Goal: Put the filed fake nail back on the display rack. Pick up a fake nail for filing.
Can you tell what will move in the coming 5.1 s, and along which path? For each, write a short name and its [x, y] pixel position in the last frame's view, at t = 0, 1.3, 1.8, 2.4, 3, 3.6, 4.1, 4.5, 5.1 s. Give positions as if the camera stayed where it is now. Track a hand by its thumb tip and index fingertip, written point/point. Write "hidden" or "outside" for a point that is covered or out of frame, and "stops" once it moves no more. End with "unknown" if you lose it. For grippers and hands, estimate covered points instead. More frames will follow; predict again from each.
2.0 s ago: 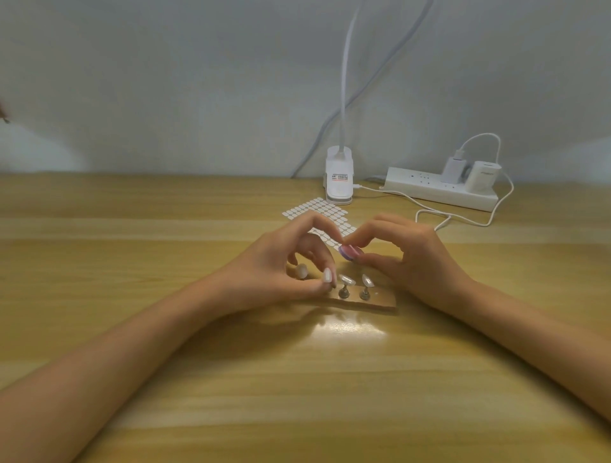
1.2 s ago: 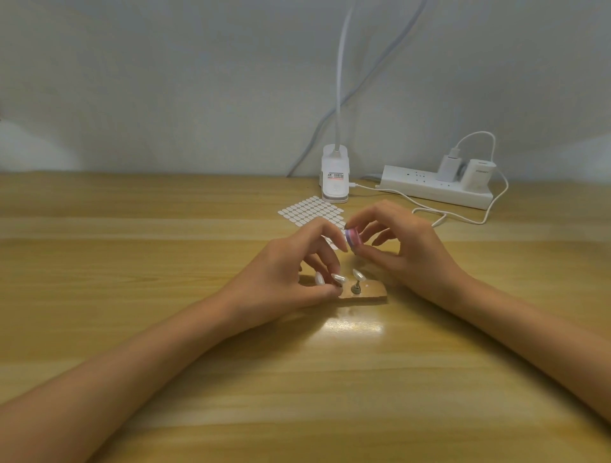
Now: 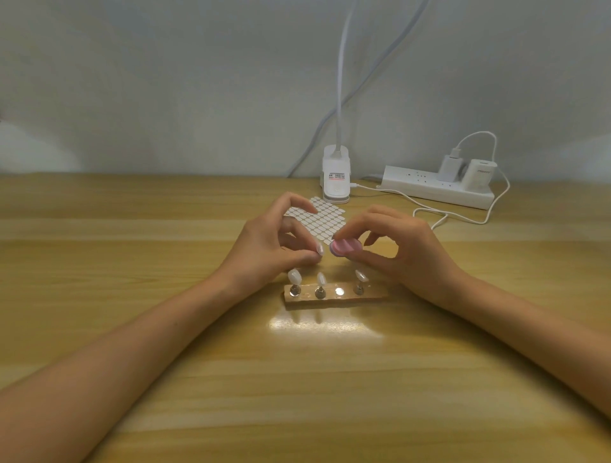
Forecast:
pink and purple nail buffer: [345, 247] [331, 253] [333, 252] [330, 257] [334, 256] [330, 261] [332, 255] [331, 262] [333, 255]
white fake nail on metal stand: [319, 251] [325, 262] [331, 263] hidden hidden hidden hidden hidden hidden
left hand: [320, 258]/[315, 215] [331, 263]/[322, 225] [329, 265]/[323, 225] [330, 267]/[324, 226] [328, 267]/[322, 230] [329, 265]/[321, 231] [327, 265]/[320, 232] [324, 267]/[318, 234] [329, 265]/[317, 234]
right hand: [344, 247]/[340, 241] [330, 256]/[333, 249] [333, 254]/[333, 248] [332, 255]/[329, 249] [335, 259]/[336, 254] [333, 264]/[339, 258] [334, 259]/[337, 255] [333, 265]/[337, 259] [331, 260]/[334, 255]

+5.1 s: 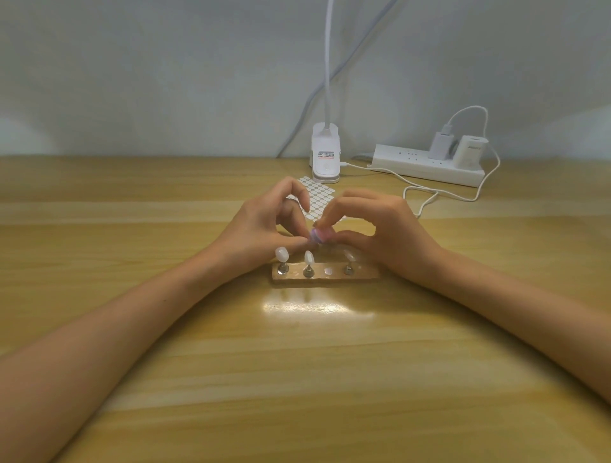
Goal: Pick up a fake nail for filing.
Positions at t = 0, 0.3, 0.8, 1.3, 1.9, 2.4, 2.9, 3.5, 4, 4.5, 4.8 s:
pink and purple nail buffer: [322, 234] [318, 242] [315, 239] [315, 241] [332, 218] [330, 221] [328, 227] [319, 230] [322, 227] [319, 230] [314, 236]
left hand: [319, 244]/[306, 213] [323, 243]/[305, 214] [317, 243]/[305, 215] [319, 244]/[306, 213] [315, 249]/[317, 206] [315, 248]/[314, 204] [313, 247]/[312, 205] [317, 249]/[303, 219] stops
right hand: [320, 238]/[323, 234] [320, 245]/[321, 239] [317, 240]/[317, 233] [319, 239]/[318, 232] [331, 221]/[330, 213] [331, 220]/[329, 214] [328, 226]/[329, 218] [321, 231]/[319, 227] [323, 230]/[320, 225] [325, 232]/[315, 224] [324, 234]/[313, 225]

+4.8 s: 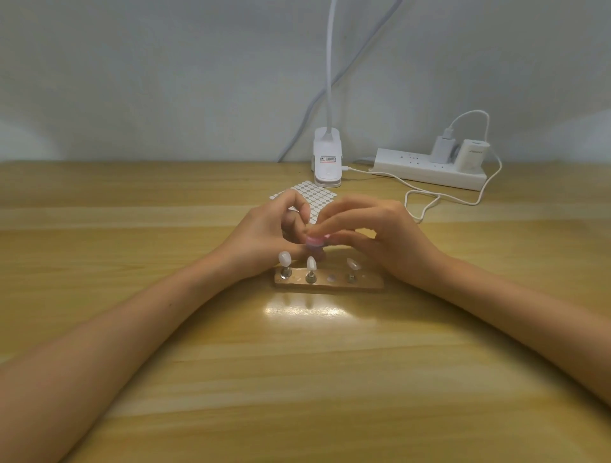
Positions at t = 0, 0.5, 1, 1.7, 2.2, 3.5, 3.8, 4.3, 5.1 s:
pink and purple nail buffer: [316, 240] [317, 236] [325, 234] [326, 236] [323, 236] [324, 232] [325, 228] [326, 228] [322, 236]
right hand: [326, 237]/[315, 229] [326, 237]/[313, 226] [326, 236]/[323, 227] [324, 238]/[334, 229] [324, 236]/[333, 229] [325, 232]/[337, 223] [324, 230]/[336, 221] [325, 229]/[336, 217] [324, 236]/[329, 232]

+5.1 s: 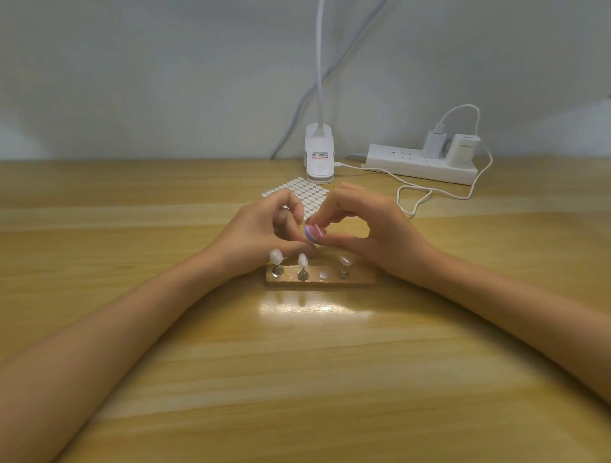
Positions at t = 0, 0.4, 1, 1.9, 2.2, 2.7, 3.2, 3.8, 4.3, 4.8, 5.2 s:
pink and purple nail buffer: [314, 233] [316, 232] [335, 210] [314, 229] [310, 234] [312, 229] [315, 230] [309, 233] [319, 237] [313, 233] [318, 236]
right hand: [316, 233]/[321, 229] [318, 232]/[321, 228] [332, 209]/[337, 204] [313, 229]/[320, 225] [310, 232]/[317, 229] [312, 230]/[319, 225] [315, 231]/[322, 226] [309, 233]/[316, 227] [317, 235]/[324, 229] [314, 235]/[318, 229] [321, 241]/[322, 232]

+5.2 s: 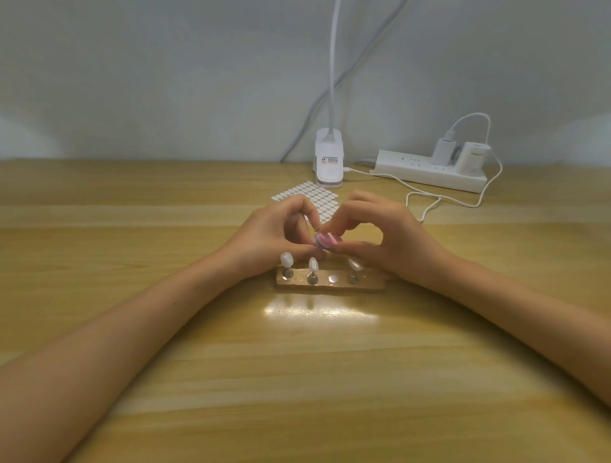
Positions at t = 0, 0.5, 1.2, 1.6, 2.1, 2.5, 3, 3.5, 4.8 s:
pink and purple nail buffer: [327, 241] [346, 220] [342, 229] [326, 235] [324, 234] [325, 237] [326, 238] [328, 229] [330, 235]
left hand: [323, 252]/[316, 230] [317, 259]/[318, 221] [318, 259]/[321, 219] [320, 257]/[314, 224] [321, 256]/[306, 229] [322, 256]/[307, 229] [321, 255]/[306, 229] [323, 257]/[319, 220] [323, 258]/[316, 229]
right hand: [330, 246]/[331, 237] [347, 224]/[343, 209] [342, 230]/[341, 216] [325, 236]/[334, 224] [323, 234]/[332, 225] [325, 238]/[334, 226] [326, 238]/[335, 229] [332, 229]/[328, 216] [330, 235]/[325, 227]

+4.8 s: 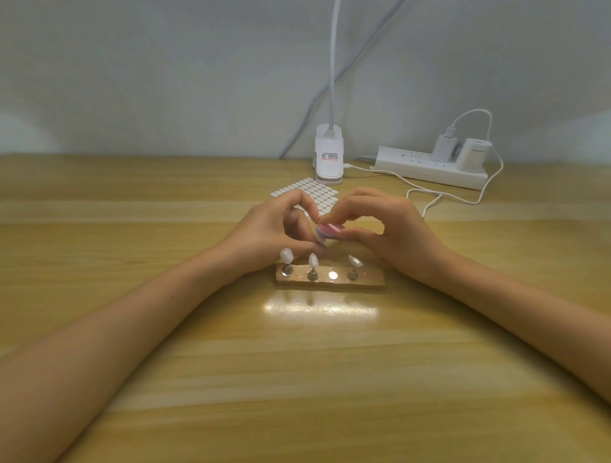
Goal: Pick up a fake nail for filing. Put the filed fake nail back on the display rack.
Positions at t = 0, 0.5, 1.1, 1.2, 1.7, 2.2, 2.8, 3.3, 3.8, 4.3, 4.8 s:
pink and purple nail buffer: [330, 231] [329, 234] [326, 232] [325, 231] [327, 227] [341, 221] [347, 217] [347, 215] [347, 213] [326, 223] [322, 226]
white fake nail on metal stand: [321, 240] [322, 241] [321, 240] [321, 241] [322, 240] [309, 207] [335, 271] stops
white fake nail on metal stand: [354, 266] [354, 266] [354, 266] [354, 266] [354, 266] [354, 266] [354, 266] [356, 267] [334, 212] [320, 236] [322, 241]
left hand: [324, 254]/[316, 225] [324, 253]/[315, 223] [323, 253]/[316, 224] [321, 254]/[314, 224] [322, 255]/[316, 224] [328, 220]/[314, 179] [348, 274]/[349, 231] [368, 263]/[376, 219] [343, 219]/[338, 166] [321, 250]/[319, 205] [322, 249]/[315, 210]
right hand: [331, 231]/[326, 222] [328, 234]/[329, 225] [328, 232]/[334, 220] [327, 232]/[334, 220] [326, 228]/[336, 218] [339, 221]/[345, 211] [346, 220]/[350, 207] [347, 216]/[348, 205] [347, 218]/[349, 202] [328, 225]/[328, 209] [323, 227]/[328, 219]

